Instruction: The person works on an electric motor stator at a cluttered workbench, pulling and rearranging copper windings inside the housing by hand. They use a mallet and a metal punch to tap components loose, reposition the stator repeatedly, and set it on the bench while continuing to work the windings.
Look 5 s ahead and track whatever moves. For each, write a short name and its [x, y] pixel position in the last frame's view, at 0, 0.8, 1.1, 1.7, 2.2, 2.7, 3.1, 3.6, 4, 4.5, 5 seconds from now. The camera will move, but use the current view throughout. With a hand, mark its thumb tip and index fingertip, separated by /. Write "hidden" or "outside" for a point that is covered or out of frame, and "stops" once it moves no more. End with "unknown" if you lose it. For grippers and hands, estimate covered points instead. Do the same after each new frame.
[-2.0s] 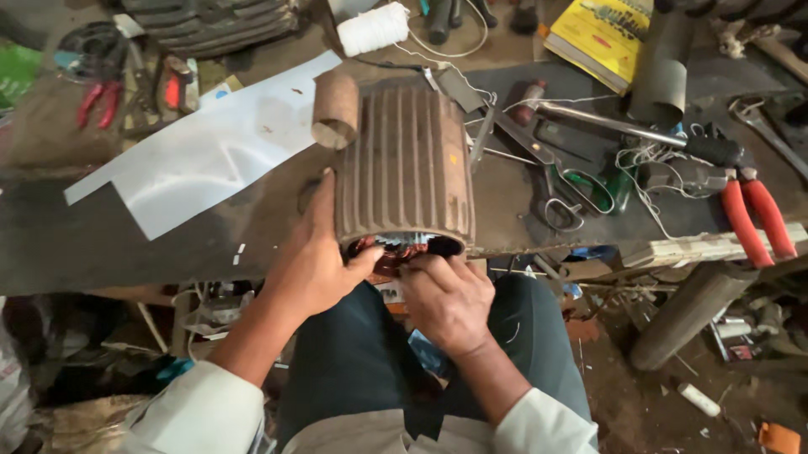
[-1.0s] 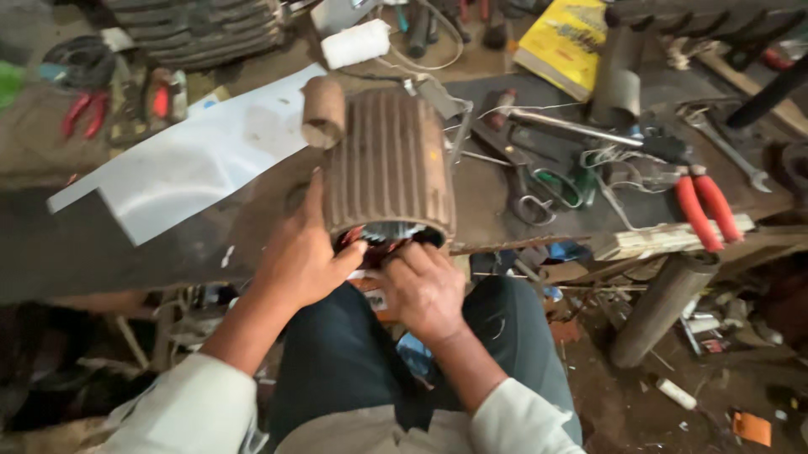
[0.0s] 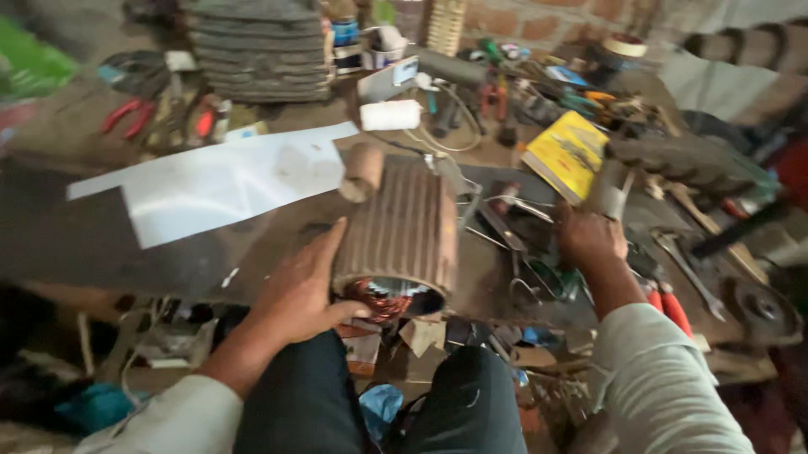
ribbed motor stator with copper windings: [396, 233] [397, 232] [399, 230] [400, 231] [399, 233] [397, 230] [408, 241] [399, 236] [363, 253] [361, 236] [359, 237]
red-tipped mallet with steel handle: [549, 216] [548, 181] [469, 354] [422, 350] [428, 353] [428, 343] [534, 331] [498, 259] [487, 213] [480, 264] [448, 339]
left hand: [363, 312]/[339, 217] [371, 318]/[341, 214] [374, 316]/[339, 217] [364, 315]/[340, 218] [369, 316]/[338, 217] [371, 323]/[335, 217] [375, 227]/[355, 188] [420, 183]/[394, 172] [366, 193]/[327, 187] [359, 294]/[339, 222] [360, 320]/[325, 247]
right hand: [558, 222]/[564, 214] [558, 243]/[569, 211] [491, 378]/[478, 348] [471, 395]/[420, 342] [476, 395]/[438, 349] [438, 387]/[447, 342] [505, 350]/[497, 343] [479, 270]/[481, 272] [473, 224]/[474, 228] [463, 281]/[457, 272] [435, 351]/[461, 311]

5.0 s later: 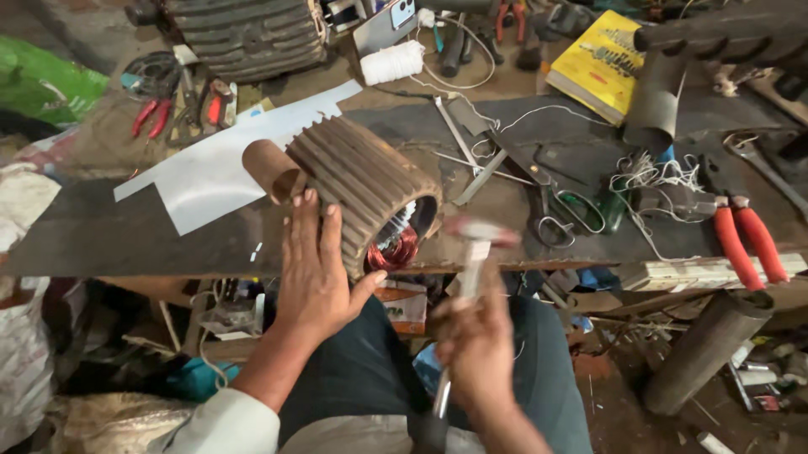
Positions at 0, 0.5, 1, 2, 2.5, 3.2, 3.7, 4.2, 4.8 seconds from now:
ribbed motor stator with copper windings: [364, 192] [362, 189] [361, 189] [361, 189] [360, 188] [356, 187] [357, 188] [349, 204] [347, 198]
red-tipped mallet with steel handle: [468, 284] [464, 280] [426, 295] [435, 286] [485, 271] [485, 272] [486, 262] [519, 183] [528, 199]
left hand: [381, 276]/[328, 206] [379, 276]/[331, 205] [383, 277]/[332, 202] [370, 286]/[329, 205] [368, 281]/[327, 205] [388, 259]/[329, 203] [380, 273]/[324, 217] [279, 133]/[292, 130] [277, 179]/[346, 145]
right hand: [461, 298]/[488, 255] [459, 307]/[472, 265] [424, 330]/[432, 279] [446, 307]/[441, 263] [482, 307]/[500, 257] [485, 298]/[482, 254] [499, 285]/[487, 244] [517, 197]/[512, 184] [458, 251]/[471, 247]

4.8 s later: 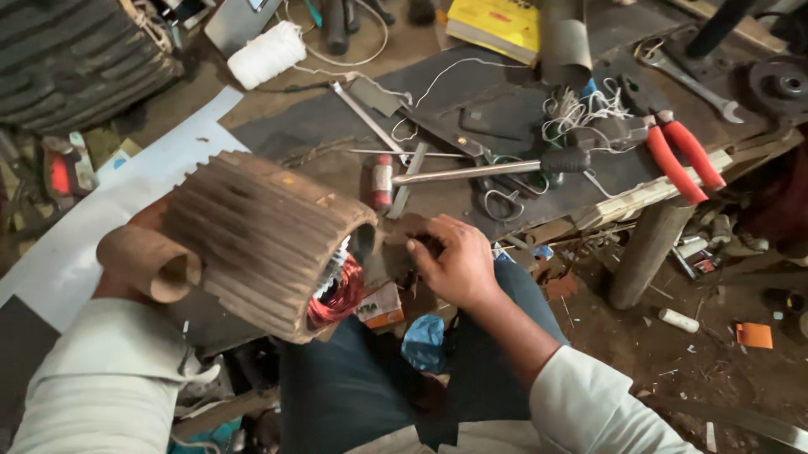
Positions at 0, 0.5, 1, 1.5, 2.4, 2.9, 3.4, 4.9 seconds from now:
ribbed motor stator with copper windings: [268, 245] [268, 245] [271, 244] [273, 244] [349, 207] [367, 154] [443, 221] [273, 229]
left hand: [162, 268]/[243, 178] [159, 265]/[248, 178] [172, 257]/[243, 180] [203, 237]/[249, 194] [311, 214]/[325, 208] [342, 207]/[359, 197] [314, 222]/[329, 207] [332, 285]/[214, 280]
right hand: [412, 247]/[424, 238] [367, 274]/[380, 221] [348, 261]/[363, 230] [351, 261]/[361, 217] unknown

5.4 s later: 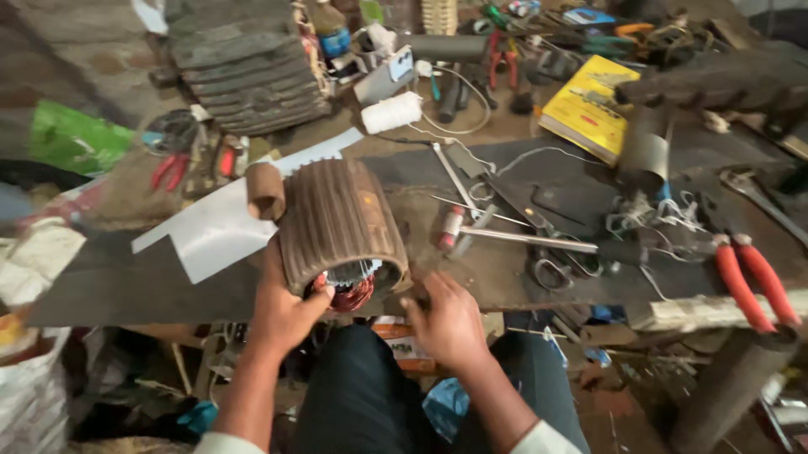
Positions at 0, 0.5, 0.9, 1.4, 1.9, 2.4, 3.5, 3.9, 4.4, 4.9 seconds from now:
ribbed motor stator with copper windings: [338, 232] [333, 223] [340, 219] [340, 218] [341, 217] [339, 221] [334, 223] [310, 221] [347, 221] [364, 219]
red-tipped mallet with steel handle: [530, 240] [516, 233] [477, 307] [369, 304] [384, 313] [391, 326] [422, 320] [513, 202] [546, 207] [546, 207]
left hand: [328, 284]/[286, 226] [321, 291]/[278, 217] [326, 290]/[278, 220] [327, 293]/[281, 217] [326, 294]/[289, 219] [336, 308]/[273, 225] [326, 301]/[264, 229] [303, 215]/[249, 194] [290, 188]/[267, 171] [317, 177]/[273, 161]
right hand: [407, 301]/[425, 293] [514, 245]/[515, 234] [499, 326]/[488, 285] [411, 333]/[378, 296] [425, 344]/[391, 306] [415, 350]/[407, 314] [444, 335]/[431, 302] [513, 210]/[504, 186] [388, 148]/[400, 183] [407, 232]/[410, 222]

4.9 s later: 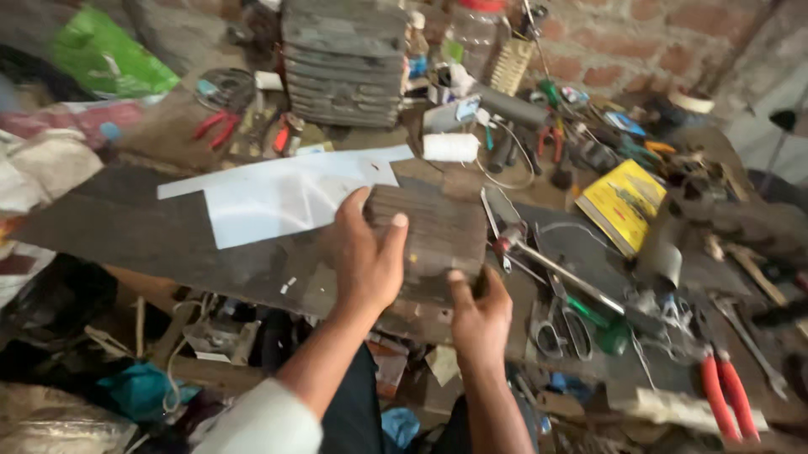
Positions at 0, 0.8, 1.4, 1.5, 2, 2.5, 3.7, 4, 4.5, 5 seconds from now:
ribbed motor stator with copper windings: [423, 246] [403, 254] [403, 252] [402, 254] [403, 251] [407, 256] [400, 247] [400, 245] [402, 242] [411, 236]
red-tipped mallet with steel handle: [578, 282] [578, 282] [578, 282] [578, 282] [578, 282] [578, 282] [578, 282] [578, 282] [578, 282] [553, 253]
left hand: [403, 196]/[363, 167] [423, 376]/[421, 337] [400, 387]/[399, 348] [399, 397]/[397, 349] [411, 364]/[388, 310] [419, 367]/[416, 318] [405, 356]/[419, 302] [405, 361]/[421, 303] [412, 357]/[425, 301] [421, 348]/[429, 300]
right hand: [456, 269]/[456, 260] [472, 359]/[469, 333] [415, 336]/[420, 303] [414, 335]/[419, 304] [418, 330]/[418, 302] [447, 320]/[461, 307] [445, 283]/[464, 280] [443, 300]/[480, 266] [464, 291]/[489, 272] [560, 261]/[567, 252]

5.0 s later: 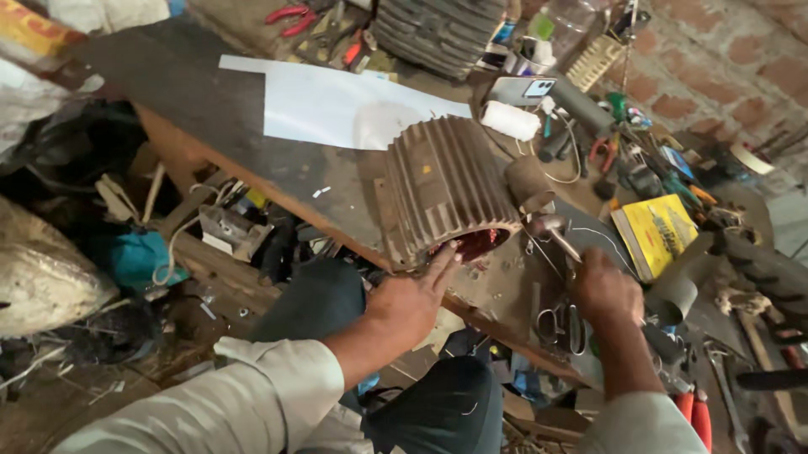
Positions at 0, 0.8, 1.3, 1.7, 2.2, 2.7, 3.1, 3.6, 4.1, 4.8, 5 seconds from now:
ribbed motor stator with copper windings: [449, 192] [448, 190] [448, 189] [448, 190] [450, 192] [445, 195] [445, 195] [445, 195] [445, 195] [415, 198] [406, 197]
red-tipped mallet with steel handle: [576, 256] [494, 291] [502, 296] [496, 301] [511, 296] [472, 281] [467, 293] [460, 294] [570, 307] [579, 316] [579, 316]
left hand: [420, 301]/[443, 260] [425, 299]/[444, 261] [426, 304]/[442, 265] [439, 289]/[457, 247] [418, 314]/[445, 267] [348, 368]/[358, 322] [355, 368]/[368, 323] [354, 360]/[365, 315] [353, 304]/[354, 274] [410, 161]/[409, 169] [399, 155]/[395, 163]
right hand: [577, 267]/[586, 261] [501, 325]/[490, 282] [516, 324]/[499, 276] [513, 332]/[481, 289] [512, 329]/[520, 288] [472, 319]/[483, 281] [458, 322]/[475, 285] [456, 325]/[467, 289] [566, 315]/[566, 298] [483, 289]/[494, 294] [480, 291]/[491, 297]

